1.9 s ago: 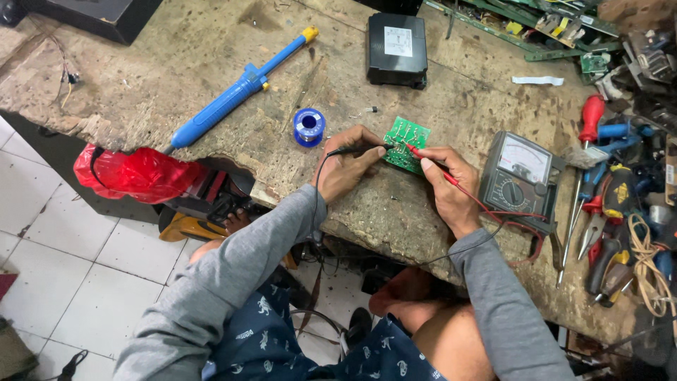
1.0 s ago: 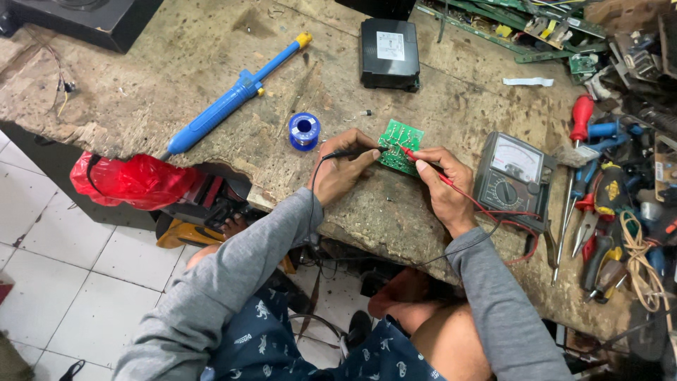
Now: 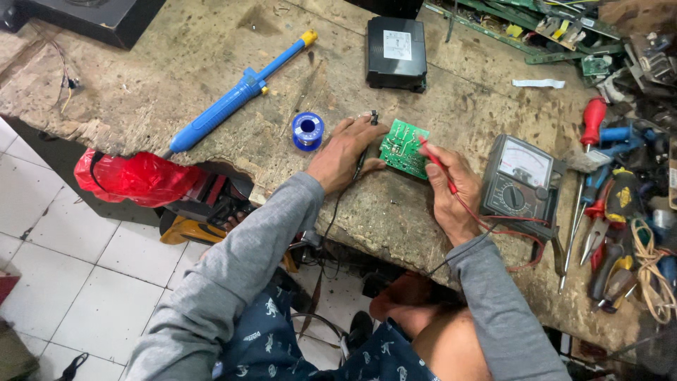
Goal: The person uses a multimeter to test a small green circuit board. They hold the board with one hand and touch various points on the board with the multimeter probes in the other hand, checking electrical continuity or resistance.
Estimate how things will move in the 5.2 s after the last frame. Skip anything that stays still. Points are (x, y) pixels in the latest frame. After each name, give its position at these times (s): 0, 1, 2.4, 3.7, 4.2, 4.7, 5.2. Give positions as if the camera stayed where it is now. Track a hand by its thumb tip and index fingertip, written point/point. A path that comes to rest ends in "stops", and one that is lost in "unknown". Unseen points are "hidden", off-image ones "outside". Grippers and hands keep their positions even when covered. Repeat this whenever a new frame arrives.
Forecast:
small green circuit board: (405, 147) (429, 127) (423, 124) (424, 123) (422, 127) (422, 122) (417, 122)
black multimeter probe: (365, 146) (375, 129) (374, 130) (371, 135) (375, 136) (369, 134) (362, 129)
red multimeter probe: (438, 165) (465, 143) (435, 153) (454, 147) stops
left hand: (387, 167)/(388, 130) (410, 139)/(413, 109) (406, 138)/(409, 110) (407, 138)/(407, 106) (411, 146)/(410, 117) (403, 130)/(405, 112) (392, 117)/(397, 105)
right hand: (429, 163)/(427, 146) (444, 141)/(460, 122) (423, 154)/(426, 133) (437, 150)/(449, 121) (435, 151)/(447, 125) (436, 152)/(450, 125) (430, 155)/(448, 126)

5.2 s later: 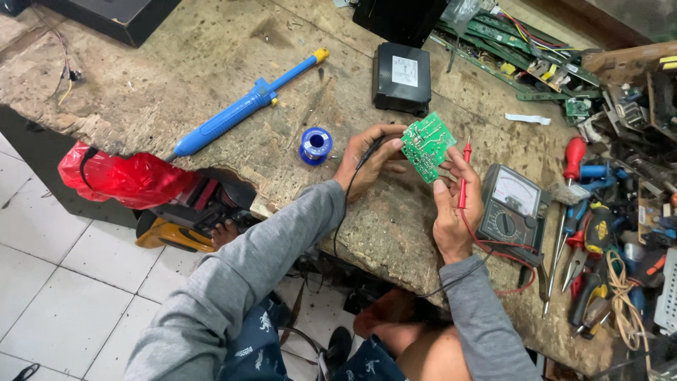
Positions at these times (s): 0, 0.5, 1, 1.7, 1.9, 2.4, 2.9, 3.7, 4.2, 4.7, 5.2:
small green circuit board: (427, 147) (428, 147) (431, 155) (413, 166) stops
black multimeter probe: (372, 149) (372, 149) (372, 153) (368, 163) (366, 161) (363, 157) (363, 162) stops
red multimeter probe: (464, 177) (466, 177) (467, 179) (431, 192) (434, 191) (433, 186) (434, 180) stops
left hand: (403, 140)/(407, 129) (406, 145)/(407, 131) (410, 154)/(414, 132) (377, 153)/(385, 124) (390, 155)/(393, 131) (390, 161)/(391, 149) (388, 169)/(391, 159) (386, 168)/(388, 159) stops
right hand: (439, 180)/(457, 154) (439, 179)/(459, 154) (457, 182)/(472, 149) (419, 183)/(419, 172) (422, 182)/(422, 172) (423, 180)/(427, 171) (423, 174)/(428, 166) (422, 170)/(421, 163) (426, 170)/(426, 162) stops

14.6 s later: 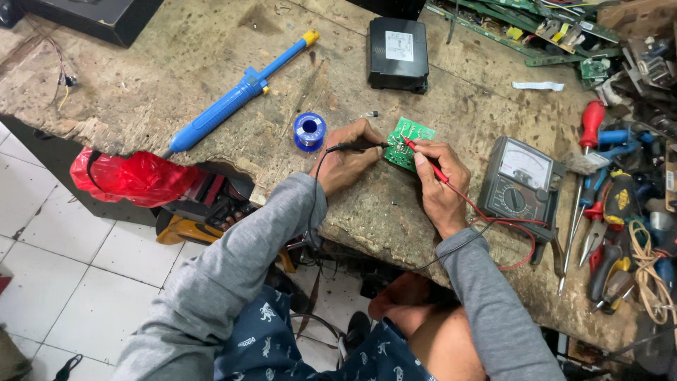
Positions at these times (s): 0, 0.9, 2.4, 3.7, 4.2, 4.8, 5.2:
red multimeter probe: (426, 161) (426, 160) (427, 161) (460, 173) (445, 179) (444, 171) (447, 171)
right hand: (418, 154)/(416, 150) (418, 153)/(416, 150) (419, 153)/(415, 150) (446, 164)/(446, 153) (433, 170)/(433, 166) (438, 161)/(434, 157) (437, 161)/(433, 157)

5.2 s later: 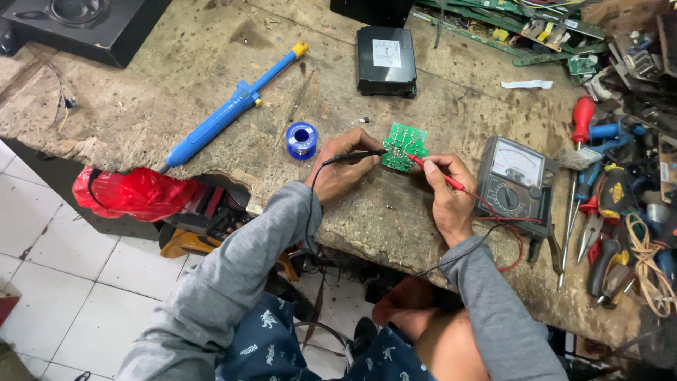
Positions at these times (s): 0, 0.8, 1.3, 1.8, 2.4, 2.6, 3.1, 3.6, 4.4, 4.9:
red multimeter probe: (437, 173) (432, 172) (430, 169) (426, 169) (424, 166) (424, 167) (425, 167) (425, 168) (434, 173) (434, 172)

